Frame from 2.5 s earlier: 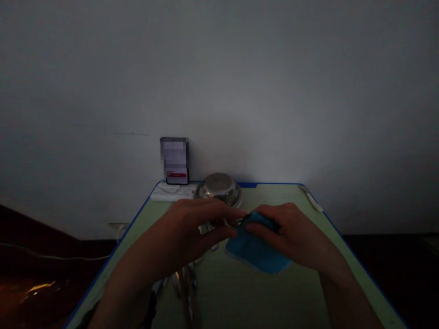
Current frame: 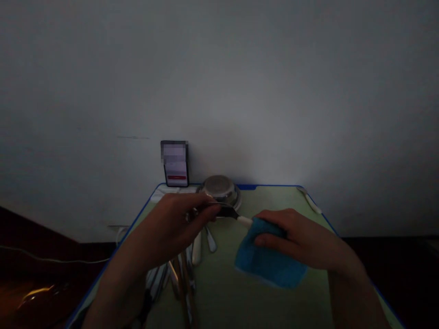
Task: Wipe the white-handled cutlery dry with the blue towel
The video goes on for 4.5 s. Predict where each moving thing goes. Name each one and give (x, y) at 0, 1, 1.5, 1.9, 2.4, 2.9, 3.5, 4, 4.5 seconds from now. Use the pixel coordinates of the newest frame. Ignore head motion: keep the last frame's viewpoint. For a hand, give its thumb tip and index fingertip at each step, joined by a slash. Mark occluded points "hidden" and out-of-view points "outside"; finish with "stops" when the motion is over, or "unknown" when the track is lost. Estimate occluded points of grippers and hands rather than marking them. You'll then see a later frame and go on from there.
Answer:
white-handled fork: (244, 220) (242, 227) (243, 230) (242, 231) (238, 232) stops
blue towel: (269, 257) (263, 230) (263, 249) (266, 258) (263, 259) (260, 261) stops
left hand: (217, 210)/(217, 215) (215, 243)/(220, 223) (222, 239)/(222, 239) (221, 229)/(227, 220) (226, 233)/(228, 228) (233, 234)/(234, 235) (237, 231)/(230, 242) stops
right hand: (255, 242)/(254, 236) (256, 239)/(249, 222) (248, 244)/(244, 229) (247, 245)/(248, 240) (244, 243)/(250, 245) (241, 247)/(249, 247) (240, 249)/(250, 248) stops

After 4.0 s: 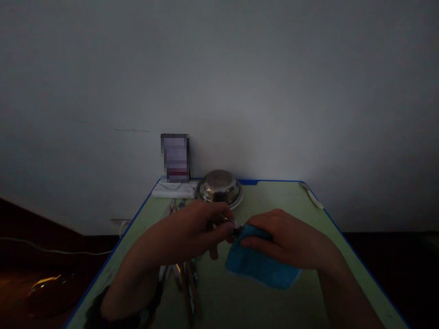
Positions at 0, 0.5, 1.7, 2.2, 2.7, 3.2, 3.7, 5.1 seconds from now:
white-handled fork: (237, 230) (237, 230) (238, 224) (239, 215) (238, 214) (238, 216) (240, 219) (238, 225)
blue towel: (261, 260) (261, 260) (269, 255) (273, 246) (268, 235) (267, 243) (267, 247) (255, 248)
left hand: (238, 227)/(232, 239) (238, 229)/(232, 240) (211, 220)/(212, 228) (213, 211)/(210, 219) (218, 220)/(219, 223) (221, 222)/(217, 215) (224, 225)/(224, 209) (229, 229)/(231, 222)
right hand: (242, 245)/(252, 245) (241, 247)/(252, 246) (251, 236)/(258, 237) (259, 225)/(262, 227) (258, 227)/(253, 210) (257, 238)/(246, 215) (257, 242)/(246, 219) (252, 229)/(235, 213)

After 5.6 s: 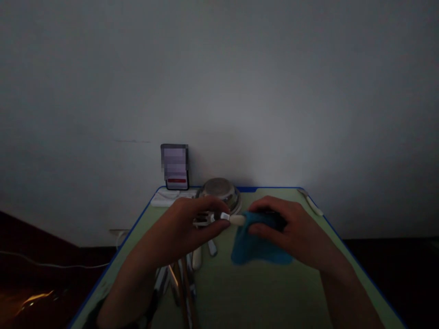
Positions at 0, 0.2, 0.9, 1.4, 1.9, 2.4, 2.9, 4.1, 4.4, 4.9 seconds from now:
white-handled fork: (237, 219) (236, 217) (251, 240) (275, 233) (294, 223) (279, 219) (252, 211) (260, 218) (264, 214) (265, 213)
blue towel: (260, 243) (267, 237) (284, 288) (307, 273) (317, 262) (302, 257) (274, 236) (279, 245) stops
left hand: (226, 223)/(227, 216) (224, 222)/(226, 214) (237, 243)/(241, 222) (226, 238)/(241, 222) (244, 224)/(265, 207) (236, 219)/(242, 203) (238, 211)/(239, 210) (249, 239)/(253, 229) (246, 229)/(262, 210) (247, 223)/(244, 215)
right hand: (251, 227)/(249, 216) (266, 216)/(257, 205) (260, 255)/(260, 250) (280, 244)/(274, 237) (295, 236)/(289, 229) (280, 232)/(277, 228) (257, 221)/(256, 216) (267, 225)/(261, 222) (268, 221)/(263, 220) (268, 219)/(266, 219)

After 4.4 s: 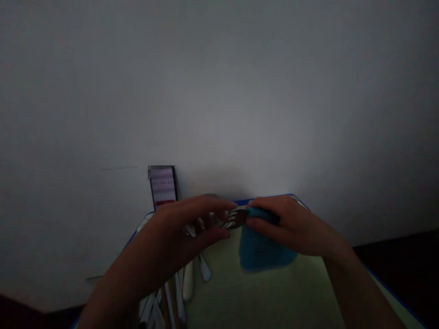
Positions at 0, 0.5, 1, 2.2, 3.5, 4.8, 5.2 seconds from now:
white-handled fork: (243, 216) (243, 214) (238, 215) (247, 221) (226, 201) (230, 216) (231, 227)
blue towel: (264, 244) (263, 242) (259, 247) (275, 255) (275, 252) (261, 225) (257, 233)
left hand: (225, 232)/(237, 209) (226, 226)/(222, 218) (228, 232)/(239, 208) (222, 226)/(228, 201) (220, 195)/(216, 187) (229, 221)/(229, 239) (227, 228)/(221, 249)
right hand: (248, 223)/(246, 224) (247, 220)/(247, 221) (243, 224)/(242, 224) (253, 231)/(248, 230) (253, 221)/(255, 227) (258, 205)/(259, 213) (254, 216)/(248, 217)

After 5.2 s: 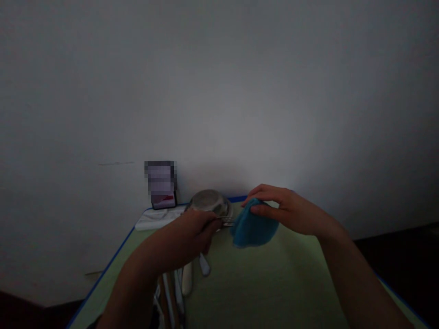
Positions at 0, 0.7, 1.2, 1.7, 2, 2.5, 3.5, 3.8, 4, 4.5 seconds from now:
white-handled fork: (228, 220) (230, 228) (228, 223) (228, 215) (219, 229) (217, 228) (221, 223) stops
blue towel: (254, 226) (251, 235) (247, 238) (232, 236) (250, 220) (247, 216) (243, 223) (241, 235) (235, 237) (249, 226)
left hand: (225, 221)/(219, 242) (230, 233)/(240, 232) (229, 228)/(231, 241) (229, 221)/(228, 233) (220, 229)/(219, 241) (223, 242)/(226, 246) (230, 232)/(228, 247) (225, 234)/(226, 245) (226, 234)/(227, 244) (229, 230)/(221, 247)
right hand: (252, 209)/(246, 211) (242, 215)/(235, 215) (242, 217)/(238, 202) (237, 223)/(242, 226) (249, 208)/(252, 212) (242, 209)/(247, 212) (248, 222)/(238, 216) (238, 222)/(233, 224) (231, 226)/(230, 222) (245, 209)/(242, 207)

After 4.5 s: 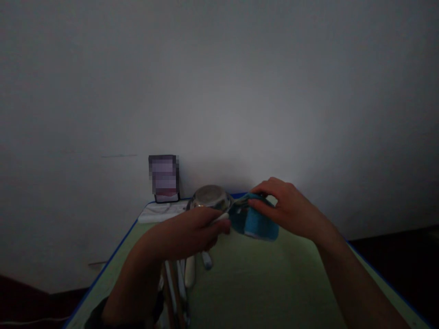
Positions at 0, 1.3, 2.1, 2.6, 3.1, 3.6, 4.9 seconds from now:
white-handled fork: (223, 217) (224, 220) (226, 222) (232, 221) (230, 212) (234, 219) (231, 222)
blue towel: (253, 220) (257, 233) (256, 234) (263, 250) (261, 240) (270, 261) (273, 254)
left hand: (233, 223)/(225, 240) (233, 223)/(230, 241) (228, 223)/(221, 235) (237, 225)/(232, 232) (232, 218)/(234, 216) (236, 202)/(226, 219) (231, 228)/(220, 247)
right hand: (249, 203)/(246, 201) (242, 214)/(249, 221) (248, 212)/(261, 227) (246, 244)/(243, 232) (247, 220)/(245, 223) (245, 232)/(244, 233) (246, 220)/(249, 224)

